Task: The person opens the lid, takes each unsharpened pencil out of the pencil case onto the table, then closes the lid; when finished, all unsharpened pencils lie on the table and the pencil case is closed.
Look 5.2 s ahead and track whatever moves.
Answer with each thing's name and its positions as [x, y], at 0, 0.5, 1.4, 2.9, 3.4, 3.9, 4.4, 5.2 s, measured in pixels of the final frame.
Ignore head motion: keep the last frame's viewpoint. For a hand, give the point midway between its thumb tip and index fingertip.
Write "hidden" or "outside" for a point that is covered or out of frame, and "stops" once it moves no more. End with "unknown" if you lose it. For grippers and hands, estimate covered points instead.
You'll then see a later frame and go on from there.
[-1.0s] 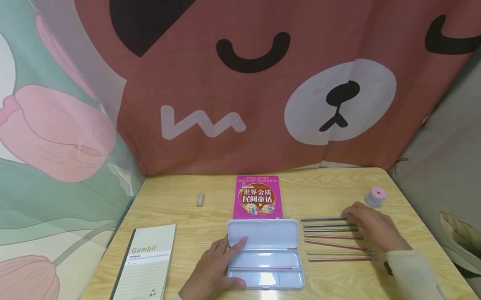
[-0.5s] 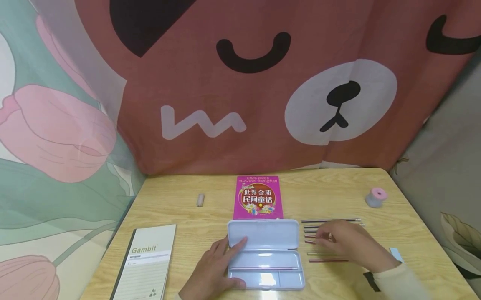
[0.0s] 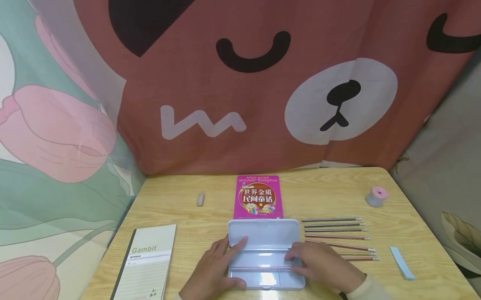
red unsharpened pencil: [264, 268] [265, 268] [304, 210] [329, 214] stops
right hand: [291, 270] [292, 272] [333, 216] [352, 213] [338, 209] [302, 220] [295, 225] unknown

